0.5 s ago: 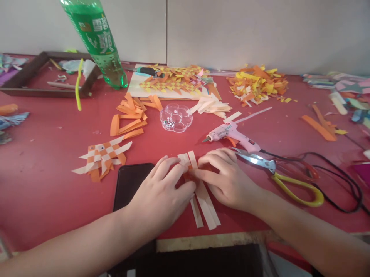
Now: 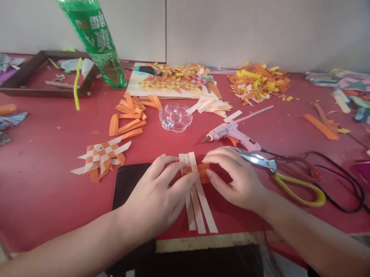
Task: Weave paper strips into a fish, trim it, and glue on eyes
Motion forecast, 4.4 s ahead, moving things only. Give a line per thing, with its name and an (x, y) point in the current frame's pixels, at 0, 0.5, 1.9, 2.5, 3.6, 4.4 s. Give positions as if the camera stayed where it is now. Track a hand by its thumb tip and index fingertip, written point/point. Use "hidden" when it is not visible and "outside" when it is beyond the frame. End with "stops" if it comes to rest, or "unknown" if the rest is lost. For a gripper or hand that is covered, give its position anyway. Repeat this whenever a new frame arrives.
orange and cream woven paper strips: (195, 179) (194, 184) (218, 164) (203, 164) (209, 166) (207, 167)
left hand: (182, 185)/(197, 174) (188, 185)/(185, 170) unknown
right hand: (210, 171)/(204, 163) (204, 178)/(208, 180) (221, 163)/(220, 160) (238, 149)/(214, 161) (218, 158)/(206, 151) (206, 172)/(197, 168)

